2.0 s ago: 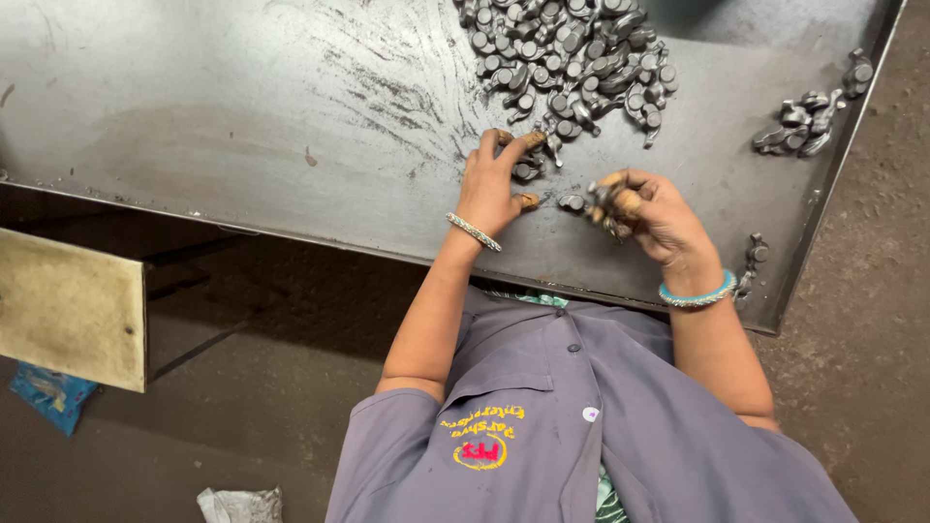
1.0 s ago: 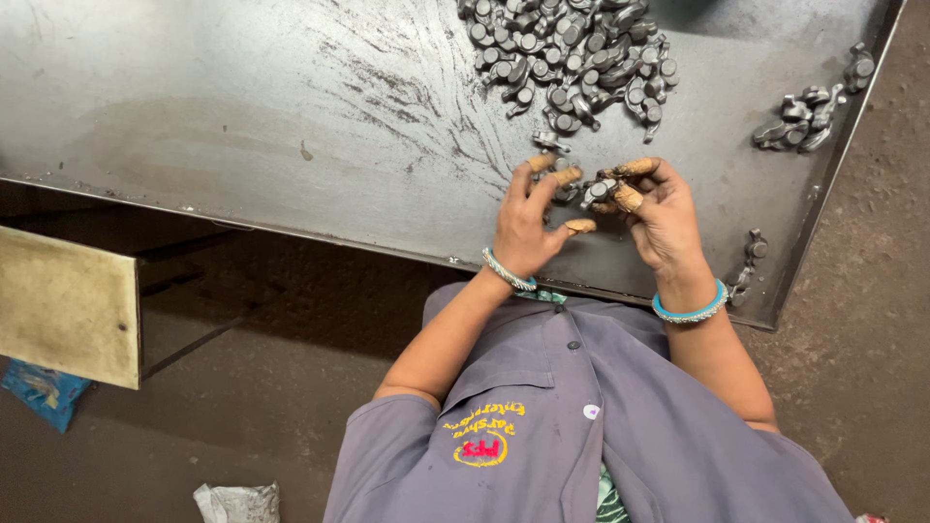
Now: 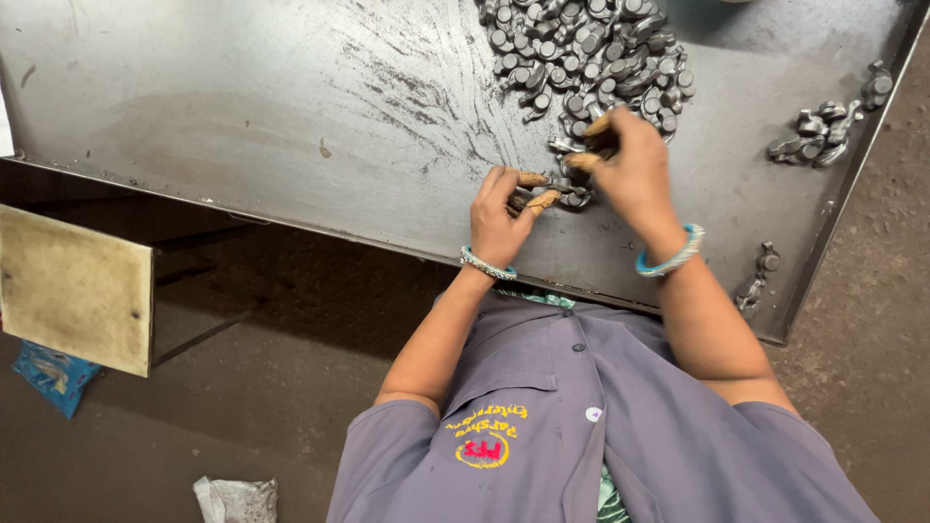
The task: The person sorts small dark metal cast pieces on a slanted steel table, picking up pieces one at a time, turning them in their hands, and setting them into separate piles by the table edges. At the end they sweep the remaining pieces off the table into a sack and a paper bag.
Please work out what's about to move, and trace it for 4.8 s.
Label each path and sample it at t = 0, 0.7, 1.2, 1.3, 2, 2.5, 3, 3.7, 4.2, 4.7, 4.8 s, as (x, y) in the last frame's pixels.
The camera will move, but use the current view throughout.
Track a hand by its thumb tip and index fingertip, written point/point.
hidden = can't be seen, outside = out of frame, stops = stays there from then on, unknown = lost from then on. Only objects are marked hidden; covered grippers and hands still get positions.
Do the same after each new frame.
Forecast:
small dark metal casting: (564, 147) (564, 147) (564, 147) (570, 173) (636, 187) (617, 217) hidden hidden hidden hidden hidden
small dark metal casting: (554, 183) (590, 188) hidden hidden hidden hidden hidden hidden hidden hidden hidden
small dark metal casting: hidden hidden hidden hidden hidden (558, 158) (525, 156) (621, 182) hidden hidden hidden
small dark metal casting: (575, 199) (575, 199) (575, 199) (575, 199) (575, 199) (575, 199) (575, 199) (575, 199) (575, 199) (616, 198) (628, 192)
left hand: (543, 198)/(533, 179) (578, 198)/(577, 172) (550, 197)/(534, 168) (552, 201)/(542, 169) (562, 188)/(564, 168) (548, 172)/(550, 152) (509, 173)/(508, 148) (534, 183)/(526, 159) (532, 107)/(505, 5) (511, 87)/outside (510, 99)/outside
right hand: (578, 154)/(598, 133) (614, 177)/(608, 173) (584, 171)/(583, 146) (582, 178)/(571, 161) (640, 192)/(652, 172) (633, 215)/(628, 207) (562, 177)/(540, 152) (649, 179)/(621, 173) (615, 180)/(633, 140) (626, 193)/(620, 177) (645, 186)/(628, 178)

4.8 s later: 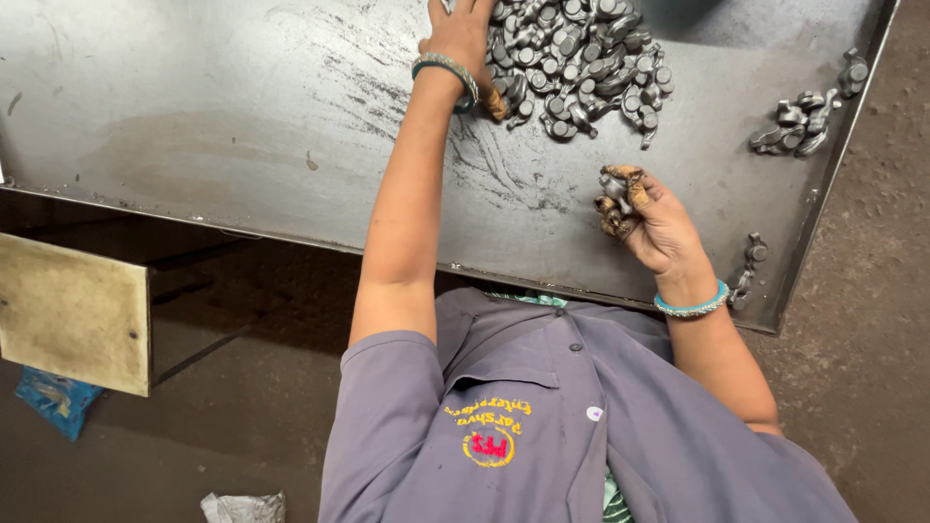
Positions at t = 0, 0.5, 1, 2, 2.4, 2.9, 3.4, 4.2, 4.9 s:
small bunch of metal castings: hidden (524, 144) (526, 153) (574, 176) stops
small dark metal casting: hidden hidden (581, 160) (614, 213) (792, 120) hidden hidden hidden hidden
small dark metal casting: hidden (452, 85) (456, 89) (456, 89) (456, 89) (456, 89) (456, 89) (456, 89) (484, 131)
small dark metal casting: hidden hidden hidden hidden hidden hidden (602, 215) (631, 223) hidden
left hand: (494, 103)/outside (496, 147)/(493, 69) (506, 175)/(499, 116) (548, 186)/(533, 149) (540, 182)/(532, 146) (545, 188)/(530, 145) (529, 212)/(516, 153) (576, 201)/(554, 151) (497, 144)/(480, 113)
right hand: (633, 183)/(616, 175) (637, 176)/(627, 164) (574, 181)/(576, 147) (632, 220)/(620, 207) (777, 130)/(804, 114) (633, 167)/(624, 144) (608, 229)/(612, 200) (643, 226)/(627, 218) (616, 192)/(620, 167)

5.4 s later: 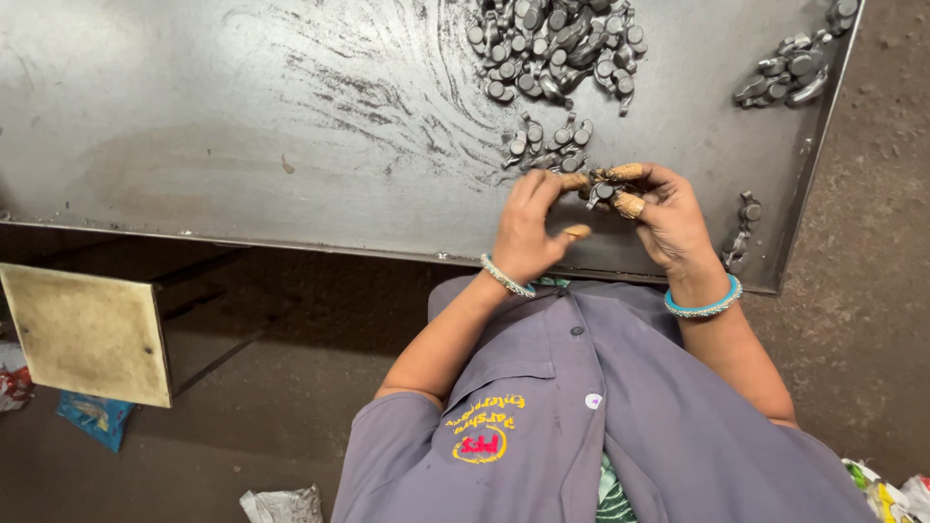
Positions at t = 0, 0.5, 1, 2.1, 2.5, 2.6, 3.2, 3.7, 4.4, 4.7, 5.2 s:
small dark metal casting: hidden hidden hidden hidden (572, 174) (583, 162) (610, 190) hidden hidden hidden hidden
small dark metal casting: hidden hidden hidden hidden hidden hidden (519, 163) (568, 188) (572, 189) hidden hidden
small dark metal casting: hidden hidden hidden (567, 133) (567, 133) (567, 133) (567, 133) (567, 133) (567, 133) (567, 133) (607, 152)
left hand: (578, 220)/(572, 177) (569, 207)/(570, 190) (526, 173)/(532, 153) (550, 183)/(533, 170) (518, 177)/(499, 146) (512, 179)/(502, 146) (517, 181)/(508, 155) (542, 201)/(554, 181) (553, 182)/(555, 177) (540, 155)/(524, 110) (546, 162)/(533, 122)
right hand: (620, 197)/(618, 174) (607, 206)/(601, 191) (595, 159)/(607, 120) (607, 183)/(611, 157) (591, 173)/(586, 151) (597, 176)/(600, 154) (626, 197)/(609, 184) (593, 182)/(579, 160) (595, 179)/(593, 173) (588, 126)/(597, 96) (623, 152)/(608, 131)

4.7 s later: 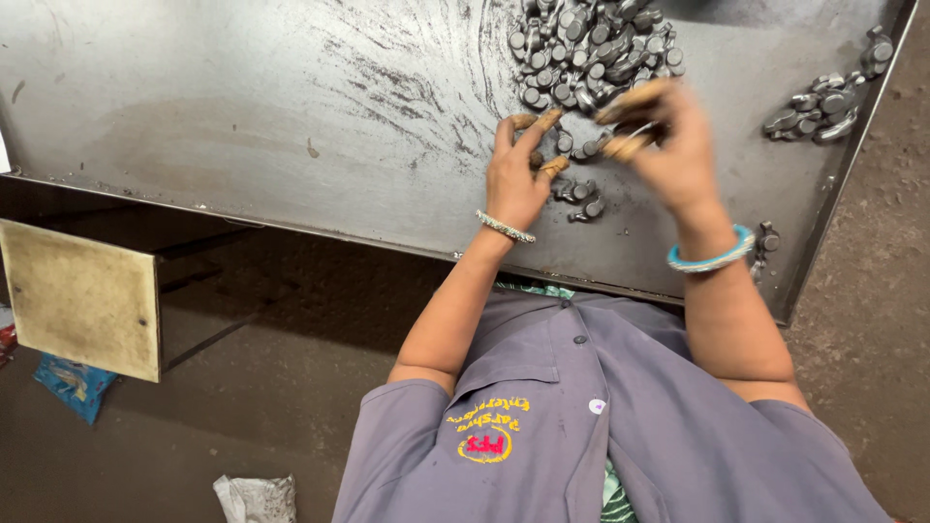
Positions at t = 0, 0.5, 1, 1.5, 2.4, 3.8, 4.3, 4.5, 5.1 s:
small dark metal casting: (593, 147) (628, 169) (628, 178) hidden hidden hidden hidden hidden hidden
small dark metal casting: (564, 141) (564, 152) (572, 159) (590, 180) hidden hidden hidden hidden hidden
small dark metal casting: (590, 209) (590, 209) (590, 209) (590, 209) (590, 209) (593, 214) (649, 182) (649, 152) hidden
left hand: (562, 165)/(551, 119) (566, 173)/(558, 132) (555, 168)/(549, 156) (571, 179)/(573, 175) (536, 157)/(533, 148) (559, 168)/(558, 154) (559, 166)/(555, 150) (571, 134)/(540, 61) (571, 57)/outside
right hand: (615, 141)/(628, 113) (646, 171)/(632, 148) (658, 160)/(642, 144) (608, 181)/(598, 164) (579, 196)/(593, 172) (599, 224)/(605, 195) (666, 179)/(641, 171) (675, 140)/(666, 137) (605, 92)/outside

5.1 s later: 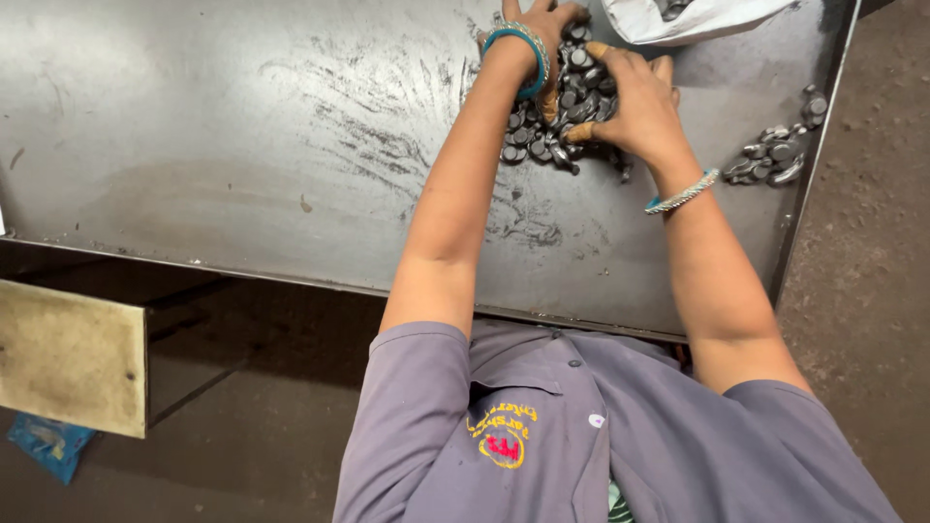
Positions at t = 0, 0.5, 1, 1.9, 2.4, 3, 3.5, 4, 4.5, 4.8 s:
heap of dark metal castings: (570, 96) (555, 184) (550, 198) stops
few dark metal castings: hidden (485, 64) (490, 83) (477, 154) (477, 154) (477, 154) (477, 154) hidden hidden hidden
small dark metal casting: hidden hidden hidden (616, 258) (605, 279) (619, 249) (587, 277) (609, 250) (619, 256) hidden
left hand: (546, 110)/(595, 3) (532, 196)/(569, 107) (522, 93)/(500, 42) (519, 231)/(500, 197) (540, 266)/(504, 191) (537, 236)/(510, 164) (533, 232)/(507, 164) (585, 243)/(595, 223) (549, 223)/(538, 194) (537, 219)/(541, 182)
right hand: (579, 140)/(592, 50) (585, 211)/(574, 146) (594, 251)/(592, 222) (631, 263)/(636, 237) (623, 282)/(616, 265) (612, 257)/(624, 244) (603, 287)/(592, 269) (630, 250)/(616, 237) (623, 246)/(625, 228) (622, 215)/(640, 184)

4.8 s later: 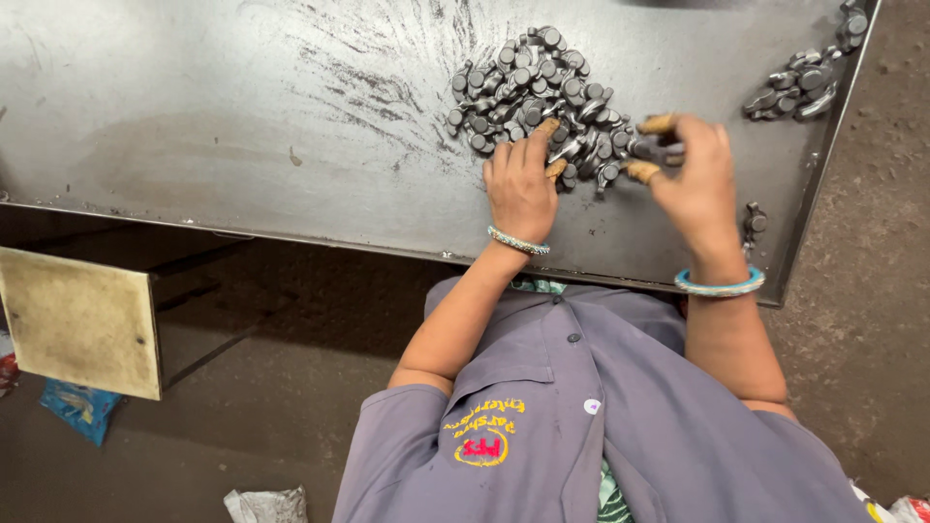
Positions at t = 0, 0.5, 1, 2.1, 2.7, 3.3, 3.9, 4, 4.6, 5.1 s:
small dark metal casting: (648, 151) (610, 189) (624, 224) (632, 207) hidden hidden hidden hidden hidden hidden
small dark metal casting: hidden hidden hidden (574, 198) (552, 201) (602, 201) (727, 219) (750, 222) stops
small dark metal casting: hidden hidden hidden hidden hidden hidden (610, 173) (610, 173) (646, 188) (644, 186)
left hand: (541, 172)/(545, 130) (545, 172)/(544, 133) (572, 214)/(563, 197) (575, 223)/(569, 193) (573, 198)/(557, 190) (580, 211)/(570, 199) (550, 197)/(534, 154) (550, 199)/(535, 156) stops
right hand: (631, 162)/(651, 126) (596, 206)/(610, 168) (603, 226)/(611, 212) (652, 216)/(638, 196) (686, 127)/(711, 97) (623, 218)/(609, 187) (686, 212)/(716, 196) (621, 200)/(663, 179) (668, 193)/(661, 175) (672, 190)/(654, 177)

